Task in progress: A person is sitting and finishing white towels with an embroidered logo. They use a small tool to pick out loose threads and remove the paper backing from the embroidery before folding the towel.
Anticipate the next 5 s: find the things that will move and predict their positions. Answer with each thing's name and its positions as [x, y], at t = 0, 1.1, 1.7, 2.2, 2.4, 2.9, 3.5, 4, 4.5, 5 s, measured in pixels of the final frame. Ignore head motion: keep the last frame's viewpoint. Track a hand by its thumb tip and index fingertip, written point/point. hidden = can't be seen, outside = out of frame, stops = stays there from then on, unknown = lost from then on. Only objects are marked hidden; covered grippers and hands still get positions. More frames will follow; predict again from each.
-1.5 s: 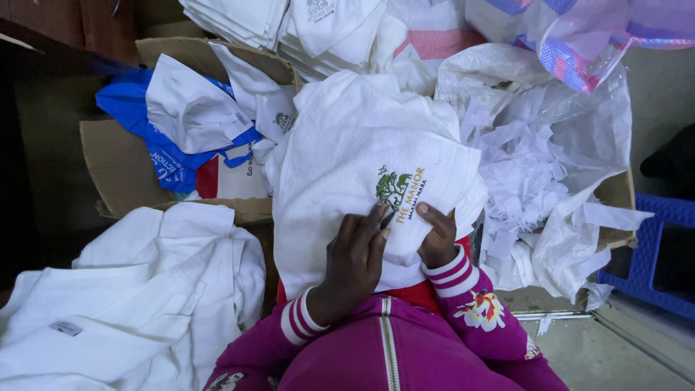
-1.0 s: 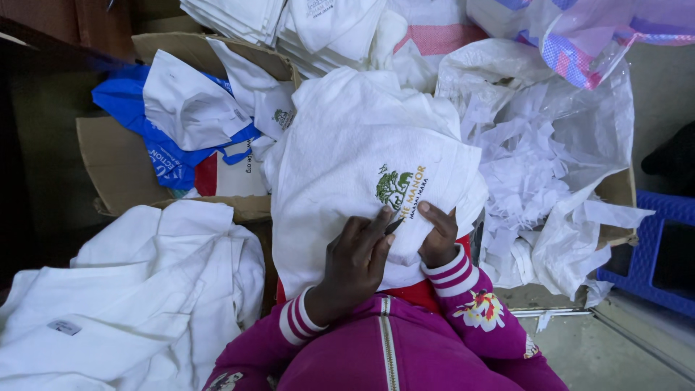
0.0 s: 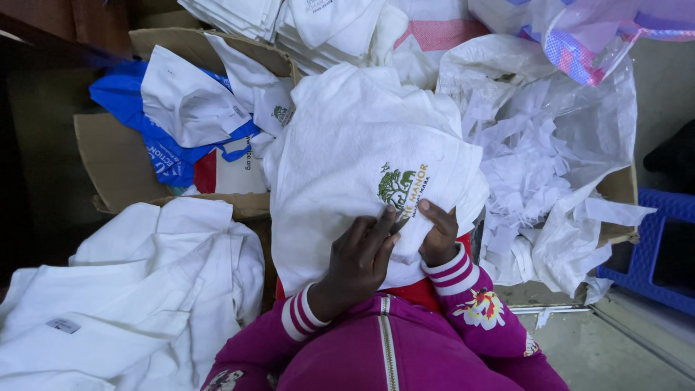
white towel with embroidered tree logo: hidden [372, 190] [366, 192] [371, 201] [375, 197] [347, 178] [347, 178] [347, 178] [356, 121] [375, 158]
small dark thread snips: [395, 226] [391, 219] hidden hidden hidden hidden hidden [207, 136] hidden hidden
left hand: [397, 242]/[397, 214] [391, 234]/[396, 214] [405, 295]/[431, 289] [336, 158]/[343, 137] [348, 151]/[358, 134] [272, 143]/[282, 134] [250, 138]/[253, 129] [226, 131]/[230, 122] [310, 249]/[329, 249] [350, 192]/[356, 148]

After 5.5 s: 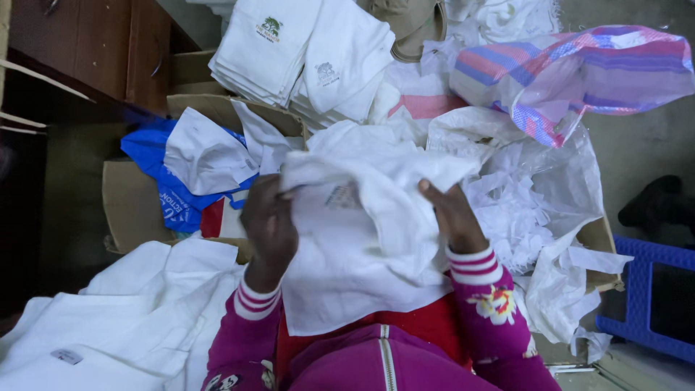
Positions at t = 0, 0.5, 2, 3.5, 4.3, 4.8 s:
left hand: [293, 206]/[299, 197] [397, 306]/[403, 294] [367, 286]/[369, 267] [377, 296]/[376, 278] [373, 292]/[370, 277] [370, 289]/[369, 275]
right hand: [423, 184]/[430, 163] [462, 212]/[451, 241] [410, 305]/[409, 282] [393, 299]/[396, 280] [396, 308]/[397, 283] [400, 314]/[398, 289]

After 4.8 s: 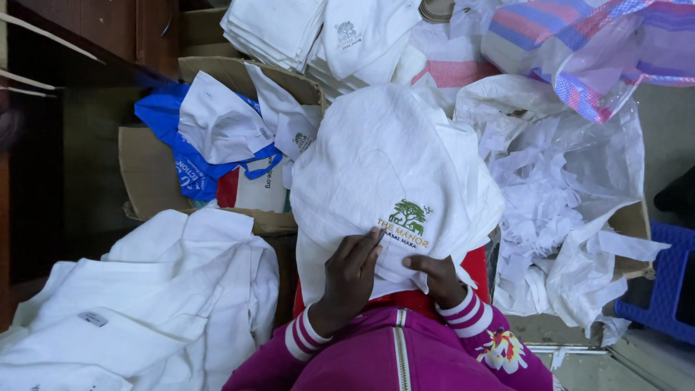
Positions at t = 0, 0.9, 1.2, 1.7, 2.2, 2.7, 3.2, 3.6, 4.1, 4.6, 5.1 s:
small dark thread snips: [378, 238] [374, 235] [375, 235] [395, 225] [398, 220] [397, 221] [369, 215] [387, 202] [374, 209] [389, 214] [388, 211]
left hand: [381, 251]/[380, 236] [378, 248]/[376, 232] [380, 251]/[374, 232] [403, 238]/[399, 217] [405, 239]/[404, 217] [397, 237]/[400, 219] [399, 233]/[386, 199] [399, 211]/[396, 212] [404, 215]/[401, 195] [383, 224]/[391, 198] [381, 222]/[394, 206]
right hand: [414, 273]/[411, 248] [428, 277]/[418, 248] [414, 277]/[410, 268] [420, 287]/[411, 279] [416, 283]/[412, 278] [425, 288]/[417, 256] [421, 293]/[414, 260] [420, 287]/[415, 265] [414, 283]/[410, 278] [423, 284]/[416, 273] [429, 275]/[414, 245]

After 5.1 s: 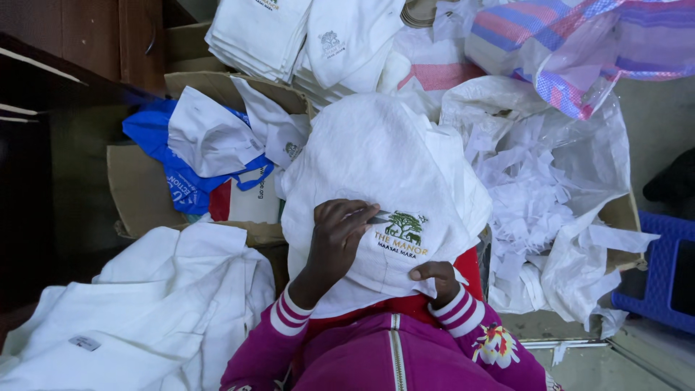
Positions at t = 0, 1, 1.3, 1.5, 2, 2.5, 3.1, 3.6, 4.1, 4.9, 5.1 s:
small dark thread snips: [375, 218] [375, 220] [375, 219] [380, 220] [377, 215] [376, 216] [366, 211] [361, 226] [367, 230] [376, 236] [377, 232]
left hand: [368, 230]/[380, 213] [369, 230]/[380, 213] [369, 229]/[381, 213] [374, 229]/[384, 213] [374, 226]/[381, 213] [374, 226]/[379, 214] [387, 235]/[376, 198] [386, 223]/[388, 230] [346, 217]/[331, 192] [383, 248]/[377, 228] [382, 245]/[375, 226]
right hand: [422, 279]/[405, 249] [422, 280]/[398, 244] [420, 278]/[397, 238] [419, 278]/[397, 236] [417, 278]/[396, 240] [420, 279]/[402, 249] [418, 292]/[407, 265] [404, 289]/[403, 283] [425, 299]/[406, 269] [420, 251]/[411, 238] [421, 253]/[412, 241]

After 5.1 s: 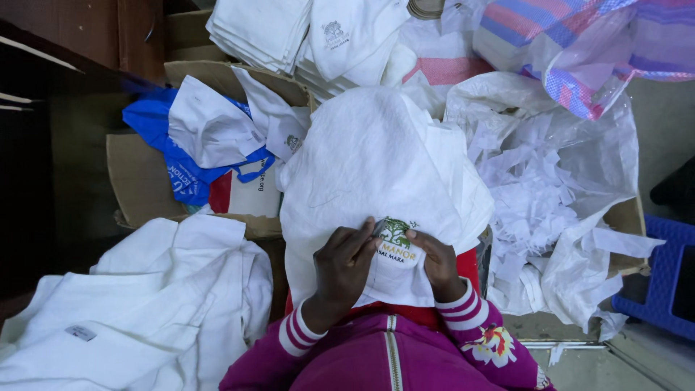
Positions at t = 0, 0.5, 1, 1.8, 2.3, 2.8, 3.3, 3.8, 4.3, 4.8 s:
small dark thread snips: [376, 231] [379, 229] [392, 235] [400, 235] [399, 226] [397, 224] [376, 225] [367, 252] [397, 251] [392, 250]
left hand: [381, 245]/[373, 226] [383, 244]/[378, 224] [395, 250]/[397, 229] [397, 248]/[405, 242] [395, 240]/[398, 226] [396, 236]/[402, 226] [386, 242]/[382, 225] [368, 265]/[367, 252] [396, 264]/[398, 252] [391, 263]/[396, 254]
right hand: [421, 252]/[412, 239] [421, 252]/[410, 242] [435, 246]/[429, 226] [431, 246]/[427, 229] [427, 246]/[424, 230] [423, 245]/[421, 231] [430, 252]/[427, 239] [425, 251]/[424, 241] [423, 245]/[428, 228] [415, 236]/[426, 214]

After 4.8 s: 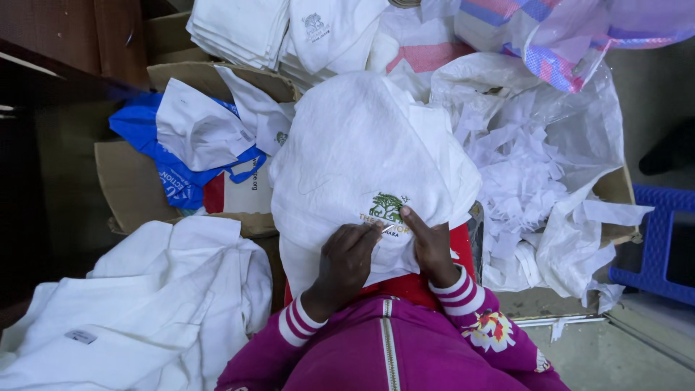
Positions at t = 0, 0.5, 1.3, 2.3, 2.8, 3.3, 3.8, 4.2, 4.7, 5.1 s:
small dark thread snips: [381, 229] [368, 248] [370, 242] [368, 241] [378, 244] [388, 246] [386, 245] [388, 243] [384, 242] [388, 229]
left hand: [381, 242]/[385, 233] [370, 261]/[366, 242] [376, 258]/[377, 251] [372, 255]/[370, 247] [364, 244]/[369, 225] [383, 263]/[384, 235] [383, 265]/[382, 235] [385, 264]/[382, 236] [382, 255]/[383, 233] [388, 244]/[388, 215]
right hand: [406, 217]/[415, 195] [401, 245]/[394, 230] [387, 229]/[395, 220] [405, 231]/[407, 217] [420, 238]/[423, 219] [410, 218]/[427, 188] stops

